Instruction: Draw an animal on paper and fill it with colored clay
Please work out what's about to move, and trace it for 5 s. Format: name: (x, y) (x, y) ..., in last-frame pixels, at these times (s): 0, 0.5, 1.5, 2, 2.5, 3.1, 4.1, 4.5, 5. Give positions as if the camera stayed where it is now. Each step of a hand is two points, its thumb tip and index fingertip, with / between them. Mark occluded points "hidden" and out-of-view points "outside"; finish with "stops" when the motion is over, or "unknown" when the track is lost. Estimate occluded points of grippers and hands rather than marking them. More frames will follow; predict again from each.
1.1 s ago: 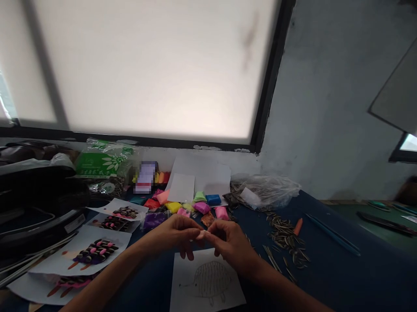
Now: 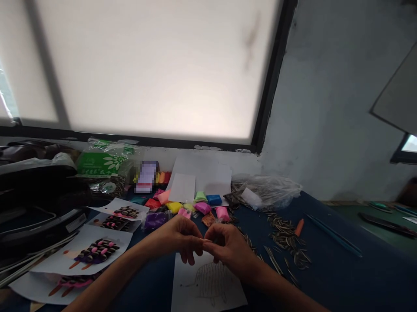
piece of peach clay: (203, 241) (209, 233) hidden hidden hidden (192, 289) stops
left hand: (212, 242)/(203, 250) (207, 244)/(196, 248) (205, 240)/(204, 238) (205, 239)/(204, 237) unknown
right hand: (198, 242)/(202, 249) (210, 231)/(209, 240) (201, 286)/(197, 290) (202, 274)/(200, 283) (201, 283)/(200, 293) (201, 281)/(199, 291) (200, 290)/(195, 286) (201, 289)/(195, 286) (206, 286)/(196, 280)

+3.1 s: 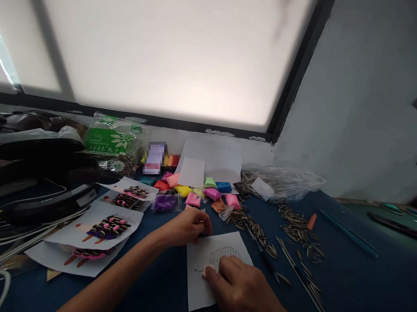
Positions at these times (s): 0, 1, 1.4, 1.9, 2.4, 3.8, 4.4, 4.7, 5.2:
left hand: (216, 232)/(214, 230) (207, 229)/(208, 234) (195, 258)/(204, 248) (188, 287)/(205, 251) (186, 284)/(205, 250) (189, 285)/(204, 250) (187, 281)/(205, 250) (186, 280)/(204, 250) (189, 276)/(204, 250)
right hand: (215, 267)/(211, 275) (213, 275)/(207, 270) (214, 274)/(206, 270) (221, 273)/(208, 266) (220, 290)/(208, 271) (220, 294)/(213, 278) (221, 287)/(212, 270) (221, 290)/(210, 272) outside/(205, 277)

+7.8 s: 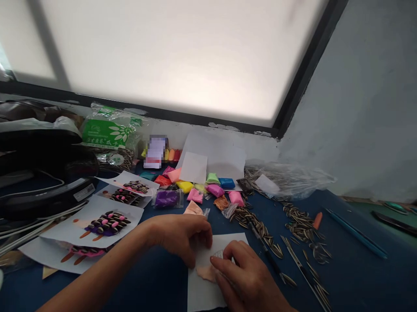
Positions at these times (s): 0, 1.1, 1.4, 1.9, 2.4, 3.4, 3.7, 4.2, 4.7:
white paper with hedgehog drawing: (222, 270) (222, 270) (221, 272) (223, 260) stops
piece of peach clay: (207, 273) (208, 275) (208, 273) (219, 271) (217, 273) (213, 274) stops
left hand: (189, 269)/(209, 249) (188, 266)/(208, 250) (197, 252)/(213, 244) (201, 241)/(201, 241) (200, 241)/(201, 239) (201, 241)/(208, 237) (197, 247)/(208, 248) (197, 251)/(208, 248) (196, 250)/(208, 247)
right hand: (221, 269)/(211, 270) (226, 272)/(213, 272) (229, 277)/(218, 284) (239, 267)/(226, 269) (231, 273)/(221, 270) (221, 276)/(217, 263) (230, 272)/(219, 266) (235, 276)/(224, 278) (228, 273)/(214, 280)

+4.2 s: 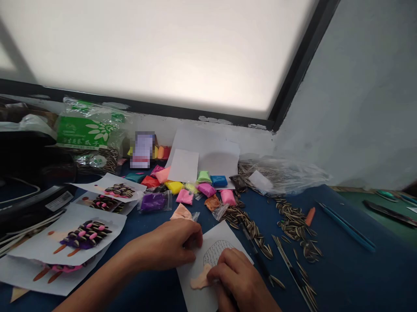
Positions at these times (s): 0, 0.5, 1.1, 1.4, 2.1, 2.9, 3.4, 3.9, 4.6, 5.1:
left hand: (185, 255)/(198, 251) (185, 255)/(198, 250) (186, 255)/(198, 250) (186, 255)/(198, 249) (186, 256)/(198, 250) (187, 257)/(198, 249) (187, 256)/(198, 250) (209, 248)/(214, 245) (205, 224)/(208, 224) (192, 228)/(201, 239)
right hand: (223, 280)/(210, 284) (216, 278)/(201, 285) (210, 281)/(199, 285) (219, 288)/(202, 285) (219, 289)/(202, 289) (219, 285)/(205, 287) (201, 304)/outside (224, 263)/(222, 274) (227, 272)/(216, 280) (215, 289)/(208, 293)

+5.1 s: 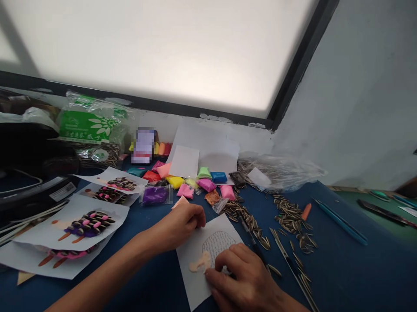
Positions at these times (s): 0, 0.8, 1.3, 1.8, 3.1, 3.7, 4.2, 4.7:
left hand: (193, 220)/(201, 231) (184, 275)/(204, 238) (183, 277)/(203, 239) (183, 277)/(203, 239) (181, 278)/(203, 239) (180, 275)/(204, 240) (183, 277)/(204, 239) (183, 277)/(203, 239)
right hand: (216, 275)/(209, 279) (212, 277)/(207, 278) (211, 279)/(200, 264) (208, 280)/(198, 263) (208, 294)/(200, 267) (207, 292)/(202, 275) (208, 293)/(201, 272) (212, 295)/(199, 266)

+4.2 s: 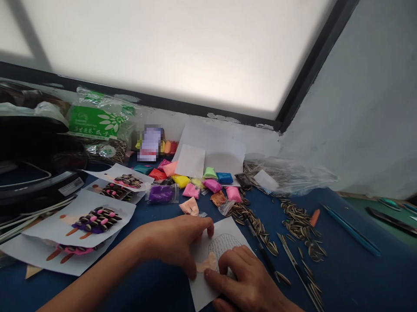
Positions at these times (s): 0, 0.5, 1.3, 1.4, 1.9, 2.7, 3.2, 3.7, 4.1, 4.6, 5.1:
left hand: (189, 280)/(210, 241) (189, 280)/(209, 241) (182, 271)/(210, 239) (182, 272)/(210, 239) (181, 271)/(209, 239) (184, 279)/(209, 242) (181, 274)/(210, 240) (183, 269)/(212, 241) (183, 269)/(211, 242) (184, 264)/(212, 242) (182, 269)/(211, 242)
right hand: (217, 299)/(208, 276) (221, 302)/(206, 270) (214, 306)/(206, 266) (216, 303)/(206, 262) (229, 280)/(217, 260) (223, 293)/(210, 269) (217, 280)/(211, 271) (216, 262)/(201, 264) (213, 269)/(200, 272) (219, 272)/(200, 265) (224, 267)/(205, 268)

